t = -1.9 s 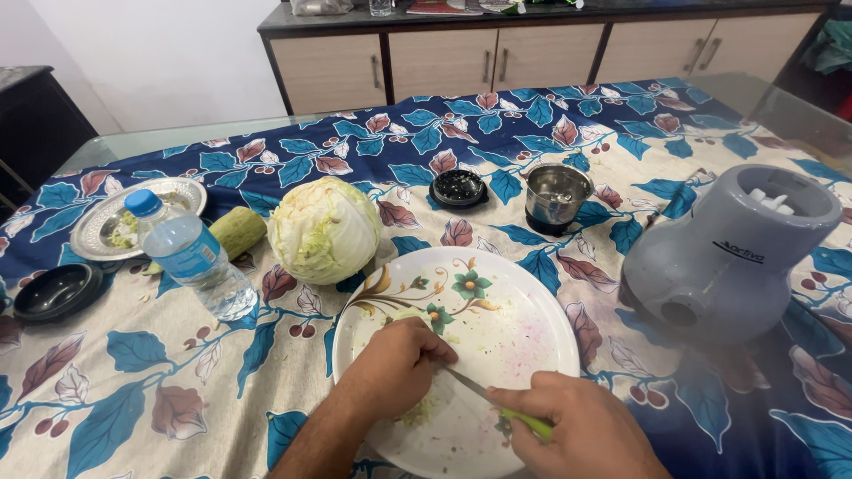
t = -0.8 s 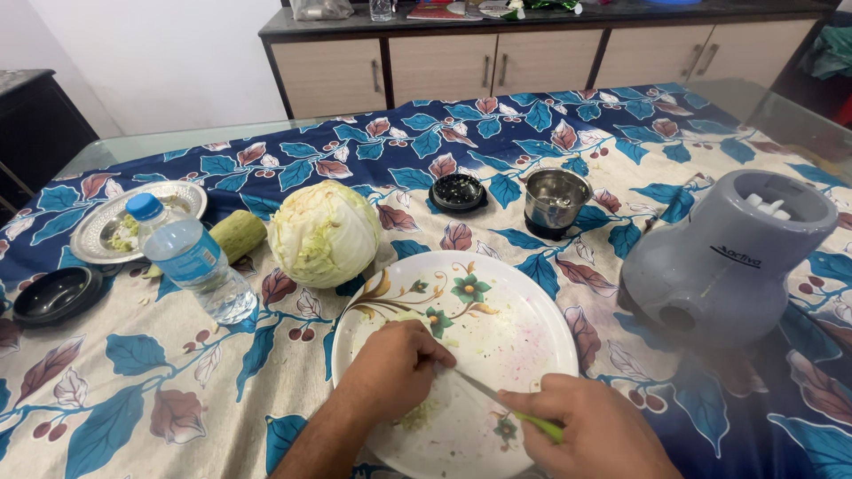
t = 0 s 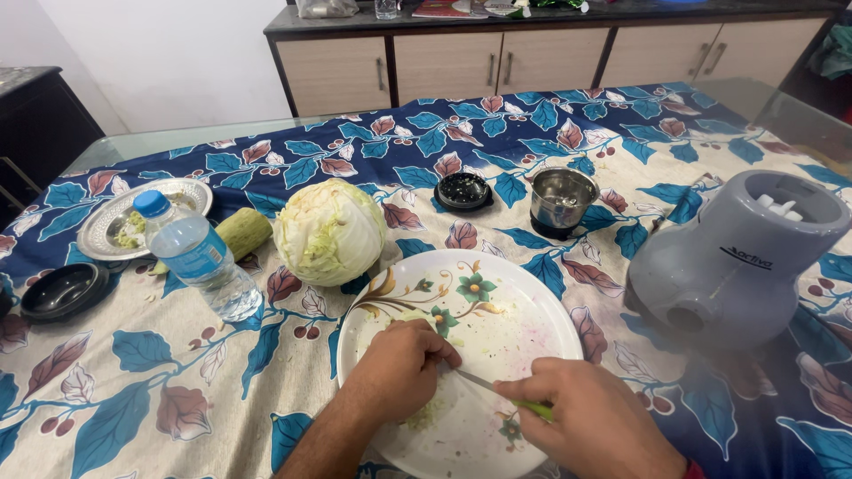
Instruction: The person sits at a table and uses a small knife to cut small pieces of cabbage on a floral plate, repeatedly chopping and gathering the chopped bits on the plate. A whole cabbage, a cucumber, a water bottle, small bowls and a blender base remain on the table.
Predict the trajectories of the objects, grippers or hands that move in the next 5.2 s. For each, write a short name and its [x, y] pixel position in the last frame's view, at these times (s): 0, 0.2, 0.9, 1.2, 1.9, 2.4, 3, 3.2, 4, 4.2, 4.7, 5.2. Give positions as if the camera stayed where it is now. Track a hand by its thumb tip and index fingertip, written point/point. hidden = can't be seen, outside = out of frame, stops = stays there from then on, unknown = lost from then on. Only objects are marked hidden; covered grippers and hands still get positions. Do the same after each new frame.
small knife with green handle: [503, 392] [498, 390] [478, 418] [506, 402] [518, 338] [518, 346] [521, 346] [524, 368] [492, 396] [486, 389] [496, 398] [519, 408]
left hand: [431, 360]/[453, 367] [428, 364]/[451, 366] [413, 350]/[439, 354] [448, 381]/[476, 386] [409, 328]/[420, 309] [415, 349]/[433, 305] [443, 373]/[441, 362] [445, 370]/[442, 360] [454, 363]/[448, 361] stops
right hand: [520, 414]/[493, 392] [520, 414]/[493, 387] [505, 449]/[473, 409] [520, 429]/[496, 401] [546, 358]/[534, 333] [544, 361]/[531, 345] [546, 363]/[534, 341] [540, 389]/[522, 355] [508, 420]/[480, 377] [508, 425]/[478, 380] [525, 443]/[490, 392] [543, 441]/[514, 397]

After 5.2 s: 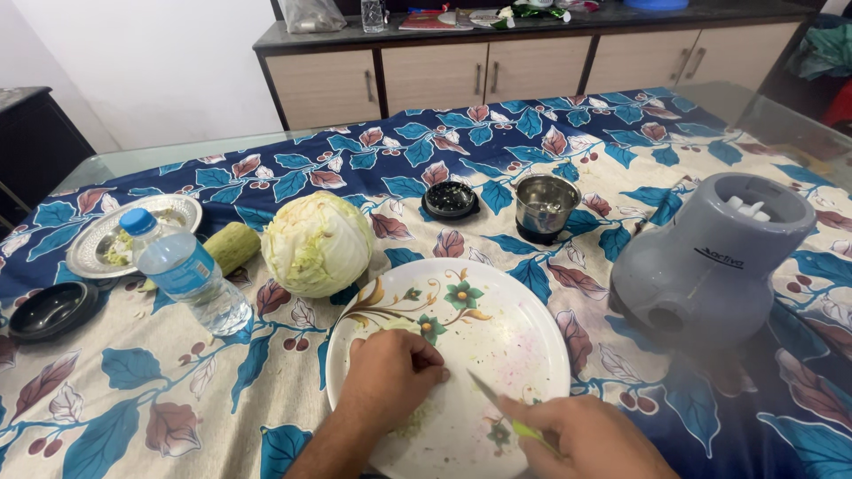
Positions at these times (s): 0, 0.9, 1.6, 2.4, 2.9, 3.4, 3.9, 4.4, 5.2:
small knife with green handle: [509, 415] [472, 406] [510, 410] [466, 406] [499, 423] [480, 415] [462, 414] [478, 410] [480, 432]
left hand: [443, 379]/[437, 367] [433, 374]/[428, 371] [435, 357]/[421, 373] [435, 378]/[429, 377] [427, 376]/[434, 364] [428, 370]/[432, 360] [427, 377]/[424, 372] [426, 377]/[428, 372] [424, 381]/[429, 364]
right hand: [533, 448]/[504, 405] [494, 434]/[463, 392] [524, 437]/[508, 397] [495, 441]/[463, 397] [522, 452]/[492, 410] [492, 442]/[474, 395] [509, 452]/[460, 414] [487, 436]/[472, 391] [483, 436]/[470, 412]

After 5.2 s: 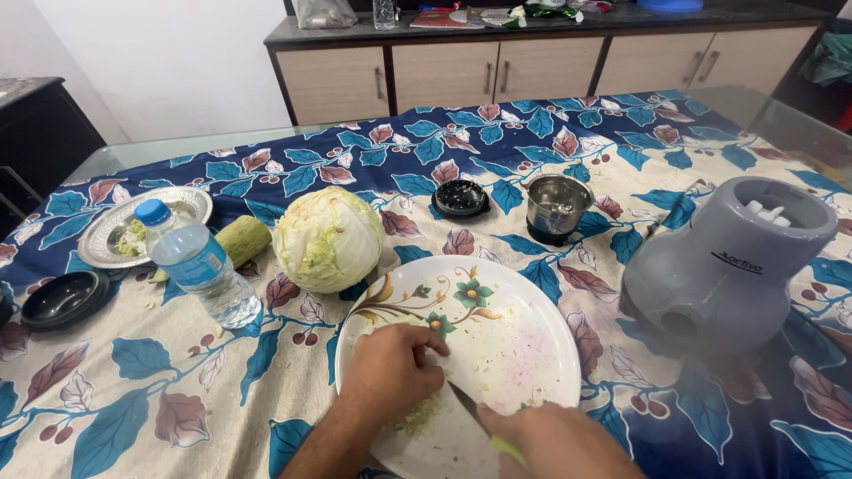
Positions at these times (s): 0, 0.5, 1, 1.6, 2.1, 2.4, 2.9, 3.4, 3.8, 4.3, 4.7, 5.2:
small knife with green handle: [487, 430] [521, 412] [504, 405] [541, 407] [514, 402] [514, 400] [516, 407] [559, 367] [504, 405] [509, 422] [507, 445] [531, 385]
left hand: [432, 378]/[437, 360] [462, 367]/[463, 365] [458, 370]/[476, 365] [442, 366]/[452, 365] [466, 369]/[483, 360] [462, 373]/[485, 364] [457, 359]/[474, 351] [425, 360]/[439, 352] [417, 329]/[425, 321] [401, 349]/[419, 317] [418, 356]/[423, 314] [440, 361]/[443, 320]
right hand: [491, 434]/[477, 410] [527, 440]/[507, 388] [533, 440]/[493, 392] [561, 434]/[528, 389] [541, 437]/[505, 399] [563, 434]/[507, 406] [534, 419]/[511, 399] [580, 377]/[570, 365] [524, 437]/[504, 397] [526, 444]/[496, 403] [513, 442]/[503, 421] [538, 408]/[517, 371]

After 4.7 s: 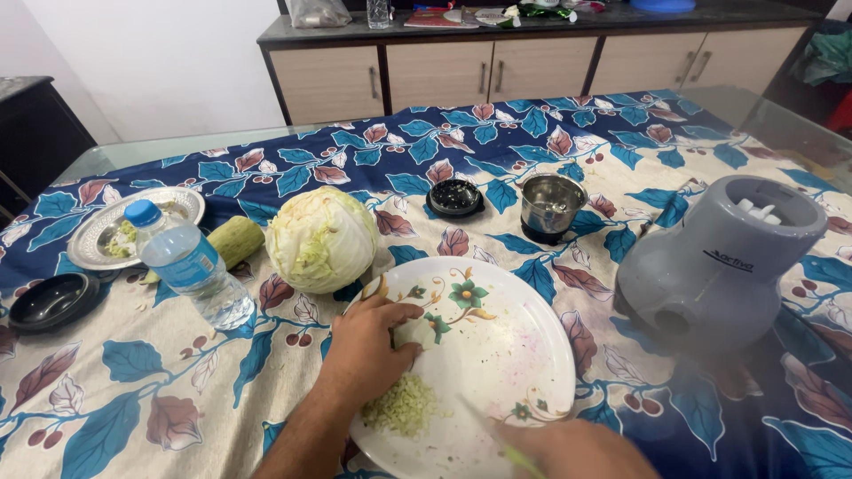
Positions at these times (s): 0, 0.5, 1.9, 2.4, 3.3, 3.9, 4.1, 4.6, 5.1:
small knife with green handle: [503, 443] [527, 384] [532, 415] [539, 405] [494, 416] [481, 382] [493, 413] [492, 395] [498, 407]
small pale cabbage slice: hidden [437, 342] [461, 345] [460, 347] [457, 353] stops
left hand: [413, 355]/[418, 313] [436, 360]/[438, 319] [418, 346]/[422, 316] [449, 361]/[443, 348] [446, 360]/[443, 360] [448, 362]/[442, 362] [446, 362]/[441, 362] [450, 361]/[450, 355] [447, 362]/[447, 356]
right hand: [509, 441]/[499, 419] [533, 406]/[512, 369] [552, 438]/[523, 405] [549, 425]/[531, 381] [510, 441]/[481, 392] [497, 414]/[474, 371] [516, 451]/[482, 397] [511, 429]/[483, 375] [517, 433]/[492, 383]

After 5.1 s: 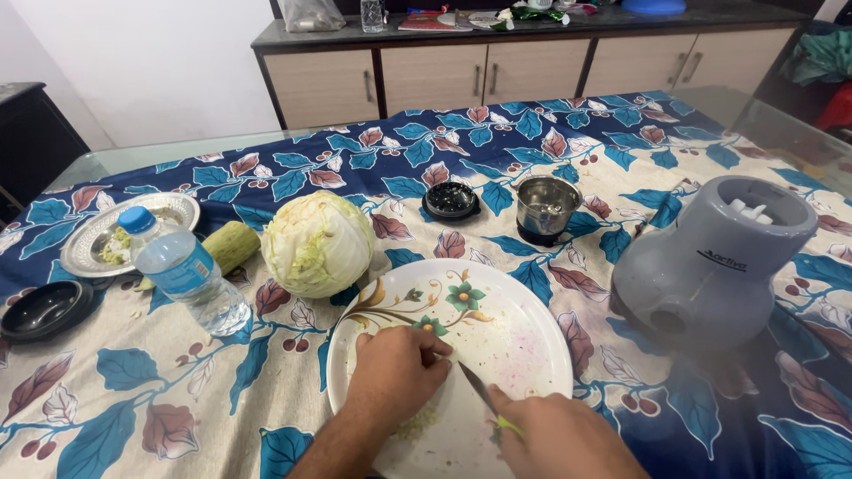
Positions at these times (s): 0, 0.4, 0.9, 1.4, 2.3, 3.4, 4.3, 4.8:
small knife with green handle: [495, 411] [503, 372] [501, 364] [525, 386] [498, 410] [467, 415] [507, 399] [473, 382]
left hand: [445, 368]/[445, 361] [419, 356]/[428, 350] [433, 360]/[456, 340] [435, 363]/[451, 343] [418, 375]/[422, 356] [424, 338]/[429, 329] [435, 364]/[433, 354] [444, 371]/[435, 363]
right hand: [514, 437]/[490, 388] [511, 390]/[493, 359] [511, 378]/[486, 357] [532, 399]/[513, 381] [507, 429]/[479, 398] [487, 437]/[454, 400] [524, 424]/[506, 394] [487, 405]/[462, 369]

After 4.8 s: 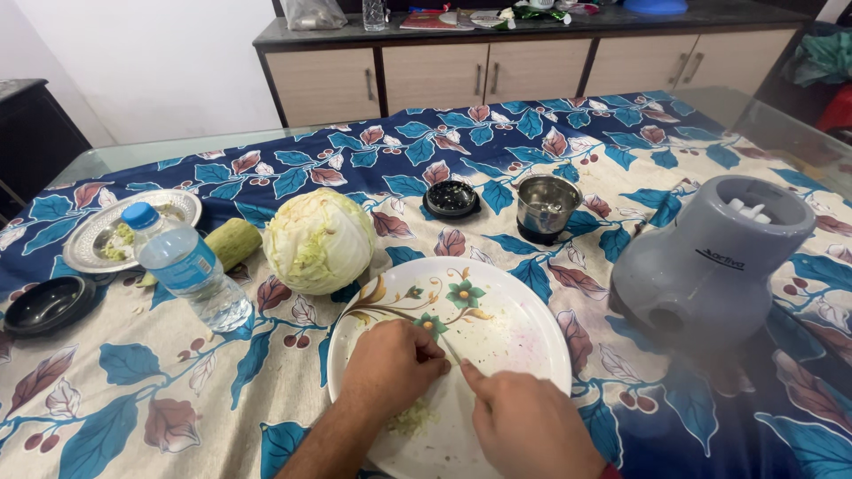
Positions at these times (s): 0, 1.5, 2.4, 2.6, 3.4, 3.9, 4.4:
small knife with green handle: [471, 379] [535, 411] [484, 419] [483, 408] stops
right hand: [485, 402]/[461, 366] [559, 434]/[535, 398] [515, 440]/[473, 398] [511, 438]/[472, 395] [508, 445]/[472, 403] [509, 439]/[478, 394] [505, 434]/[467, 389]

